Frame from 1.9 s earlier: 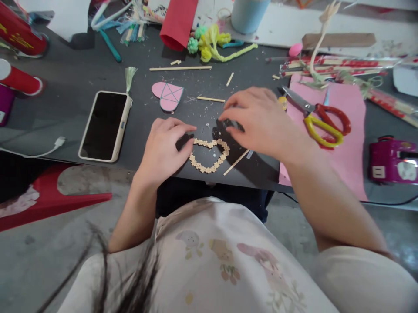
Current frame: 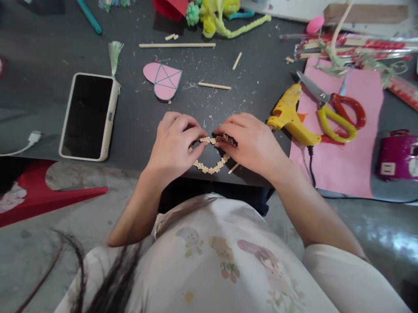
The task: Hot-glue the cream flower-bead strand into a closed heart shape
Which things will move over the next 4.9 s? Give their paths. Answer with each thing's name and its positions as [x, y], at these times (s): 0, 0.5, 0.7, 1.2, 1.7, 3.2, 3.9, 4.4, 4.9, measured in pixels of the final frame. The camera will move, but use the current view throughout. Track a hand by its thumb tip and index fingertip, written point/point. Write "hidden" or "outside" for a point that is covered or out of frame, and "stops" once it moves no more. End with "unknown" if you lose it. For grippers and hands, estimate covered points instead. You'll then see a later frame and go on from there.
short curved cream bead strand: [227, 139] [227, 139] [227, 139] [225, 143] [226, 143] [225, 140] [233, 141] [238, 135] [241, 138]
left hand: [204, 142]/[207, 136] [205, 142]/[208, 136] [205, 141]/[208, 138] [208, 140]/[211, 137] [210, 136]/[212, 139] [192, 135]/[196, 136] [215, 134]/[216, 135] [228, 130]/[221, 135] [234, 130]/[225, 136]
right hand: [218, 140]/[216, 138] [217, 140]/[216, 142] [218, 138]/[217, 144] [222, 138]/[218, 143] [221, 139]/[219, 142] [224, 139]/[220, 141] [236, 135]/[225, 139] [242, 134]/[229, 137] [249, 136]/[238, 139]

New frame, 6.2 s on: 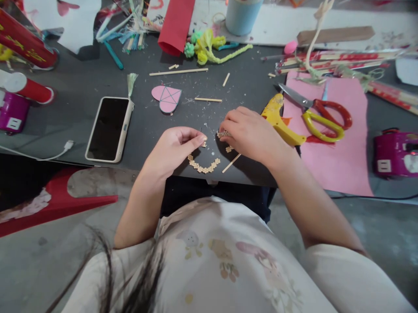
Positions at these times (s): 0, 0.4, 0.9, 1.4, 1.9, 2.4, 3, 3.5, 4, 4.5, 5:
yellow hot glue gun: [278, 116] [278, 116] [278, 116] [278, 116] [278, 116] [275, 117] [253, 161] [237, 174] stops
short curved cream bead strand: [225, 135] [222, 134] [223, 145] [222, 147] [229, 135] stops
long curved cream bead strand: [199, 167] [199, 167] [199, 167] [199, 167] [199, 167] [201, 166] [197, 169] [194, 173] [194, 175] stops
left hand: [210, 137]/[205, 142] [210, 131]/[208, 137] [192, 133]/[195, 132] [183, 137]/[187, 137] [197, 147]/[201, 139] [201, 147]/[203, 141] [204, 147]/[204, 146] stops
right hand: [222, 135]/[221, 134] [208, 131]/[205, 134] [213, 138]/[212, 144] [213, 142]/[210, 148] [278, 133]/[279, 125] [270, 132]/[280, 124] [268, 166]/[255, 154] [252, 173]/[240, 166] [252, 169]/[239, 165] [252, 166]/[241, 163] [254, 163]/[242, 163]

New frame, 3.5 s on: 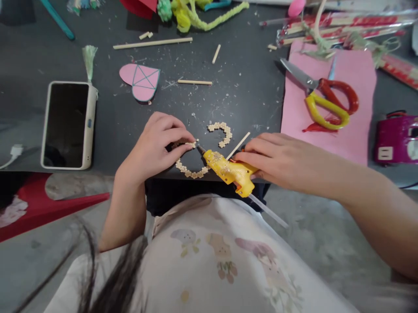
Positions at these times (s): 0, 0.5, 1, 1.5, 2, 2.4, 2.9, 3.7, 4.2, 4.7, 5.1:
yellow hot glue gun: [232, 172] [231, 171] [231, 170] [232, 169] [232, 169] [232, 167] [271, 142] [278, 134] stops
long curved cream bead strand: [185, 170] [185, 173] [185, 173] [186, 174] [185, 174] [185, 174] [188, 172] [193, 170] stops
right hand: [249, 171]/[235, 163] [249, 167]/[234, 163] [249, 164]/[236, 159] [252, 161]/[238, 160] [252, 160]/[238, 158] [251, 162]/[238, 157] [282, 152]/[272, 134] [203, 139]/[206, 145] [200, 137]/[201, 143] stops

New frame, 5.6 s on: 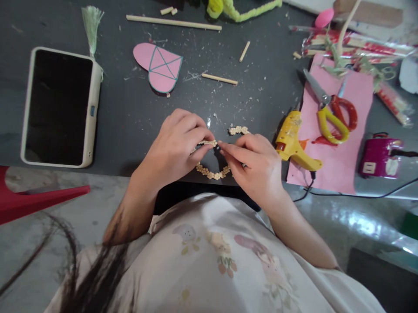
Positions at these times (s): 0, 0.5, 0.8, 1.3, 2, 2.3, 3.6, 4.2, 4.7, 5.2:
short curved cream bead strand: [240, 130] [240, 130] [240, 130] [240, 130] [240, 130] [240, 130] [244, 133] [239, 139] [234, 137] [233, 138]
left hand: [213, 144]/[212, 141] [213, 145]/[210, 142] [212, 144]/[212, 141] [206, 151]/[212, 149] [206, 151]/[212, 147] [207, 152]/[214, 149] [209, 146]/[210, 139] [215, 144]/[209, 139] stops
right hand: [226, 150]/[218, 144] [223, 150]/[215, 145] [227, 151]/[219, 145] [224, 153]/[215, 145] [224, 155]/[214, 145] [225, 155]/[214, 146] [241, 132]/[237, 131] [234, 137]/[232, 136] [230, 135]/[227, 138] [229, 136]/[225, 136]

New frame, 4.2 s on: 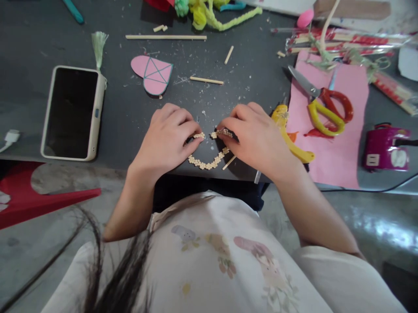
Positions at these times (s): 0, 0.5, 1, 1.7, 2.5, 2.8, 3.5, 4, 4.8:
short curved cream bead strand: [226, 133] [220, 132] [219, 132] [217, 136] [219, 134] [219, 133] [222, 131] [220, 135] [233, 123]
left hand: [204, 139]/[199, 135] [204, 139]/[200, 135] [204, 140]/[200, 132] [197, 136]/[195, 133] [203, 131]/[205, 132] [207, 130]/[206, 133] [206, 129]/[205, 133] [204, 132]/[204, 134] [212, 124]/[213, 129]
right hand: [221, 132]/[221, 132] [217, 130]/[216, 134] [216, 131]/[215, 132] [216, 127]/[209, 131] [216, 125]/[212, 132] [215, 126]/[214, 131] [215, 133]/[215, 131] [215, 132]/[218, 135] [224, 136]/[229, 128]

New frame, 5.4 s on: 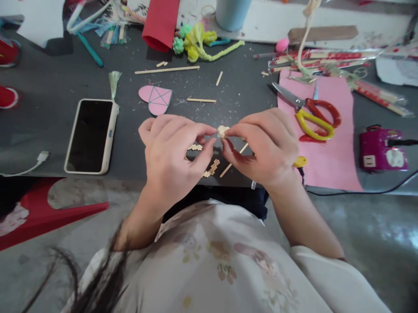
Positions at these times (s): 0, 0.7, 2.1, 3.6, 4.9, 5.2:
short curved cream bead strand: [225, 132] [230, 139] [225, 143] [227, 136] [225, 141] [221, 142]
long curved cream bead strand: [205, 172] [205, 172] [205, 172] [205, 172] [195, 172] [195, 172]
left hand: [211, 135]/[214, 136] [208, 144]/[214, 141] [200, 133]/[202, 141] [188, 112]/[186, 117] [191, 149]/[192, 146] [189, 150]/[195, 145]
right hand: [225, 140]/[226, 137] [223, 142]/[223, 140] [221, 143]/[218, 143] [230, 134]/[225, 138] [225, 140]/[226, 140] [221, 142]/[224, 142]

